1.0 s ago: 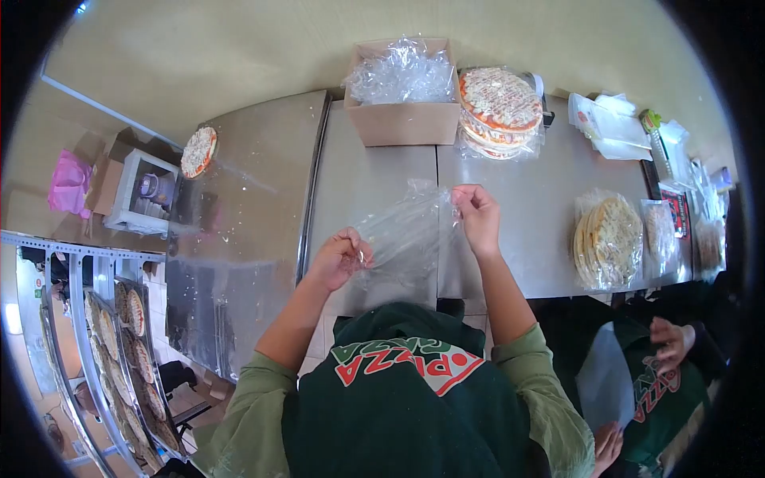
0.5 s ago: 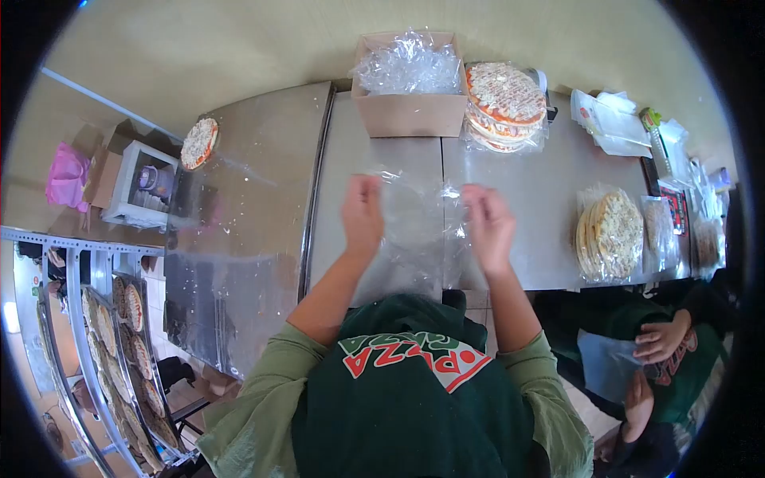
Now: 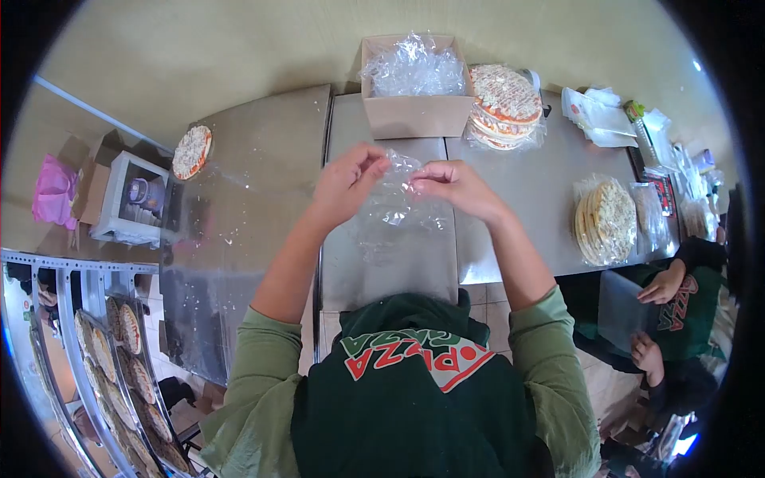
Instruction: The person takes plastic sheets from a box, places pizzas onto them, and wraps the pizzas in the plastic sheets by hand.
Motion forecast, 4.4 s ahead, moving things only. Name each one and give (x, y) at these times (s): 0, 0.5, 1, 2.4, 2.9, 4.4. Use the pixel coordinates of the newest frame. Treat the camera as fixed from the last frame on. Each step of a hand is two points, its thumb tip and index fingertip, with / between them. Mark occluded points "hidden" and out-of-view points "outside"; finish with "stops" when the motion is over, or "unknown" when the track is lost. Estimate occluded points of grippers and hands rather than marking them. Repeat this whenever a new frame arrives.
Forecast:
clear plastic sheet: (404, 203) (412, 183) (411, 183) (458, 245) (491, 242) (491, 242)
cheese pizza with red sauce: (191, 152) (191, 152) (191, 152) (191, 152) (191, 152) (440, 234)
left hand: (379, 155)/(371, 155) (365, 174)/(366, 178) (377, 178)/(382, 198) (389, 288)/(390, 231) (181, 196)/(196, 187) (410, 217)/(436, 212)
right hand: (420, 188)/(416, 169) (423, 174)/(424, 176) (480, 190)/(478, 190) (506, 257)/(507, 211) (519, 232)/(515, 209) (521, 222)/(519, 210)

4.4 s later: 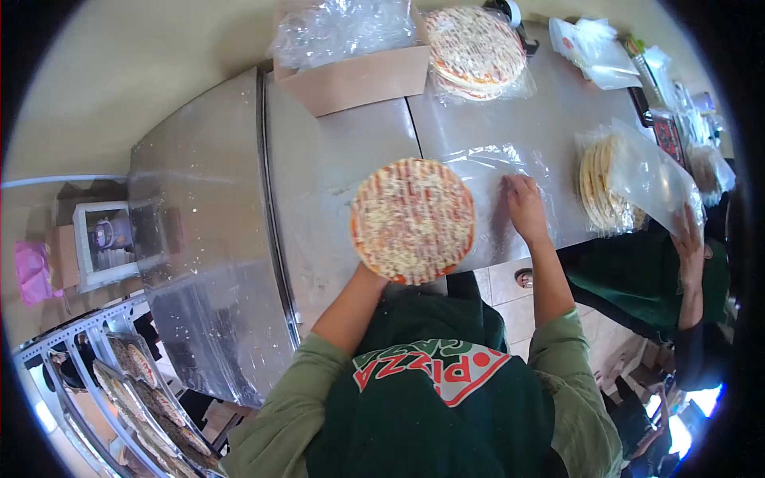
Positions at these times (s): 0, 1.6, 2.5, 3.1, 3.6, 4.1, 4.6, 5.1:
clear plastic sheet: (484, 197) (457, 202) (429, 213) (408, 208) (426, 199) (387, 218) (422, 106) (455, 47)
cheese pizza with red sauce: (412, 221) (406, 219) (406, 219) (406, 219) (417, 214) (404, 215) (476, 82) (466, 42)
left hand: (371, 209)/(402, 197) (350, 243)/(347, 224) (499, 211)/(516, 166) (397, 227)/(400, 194) (414, 237)/(418, 199) (364, 228)/(359, 223) (425, 43)/(414, 39) (295, 211)/(274, 214)
right hand: (513, 193)/(510, 177) (447, 266)/(445, 267) (527, 231)/(530, 227) (477, 256)/(476, 232) (397, 281)/(393, 258) (442, 207)/(443, 197) (538, 89)/(522, 69) (508, 19)/outside

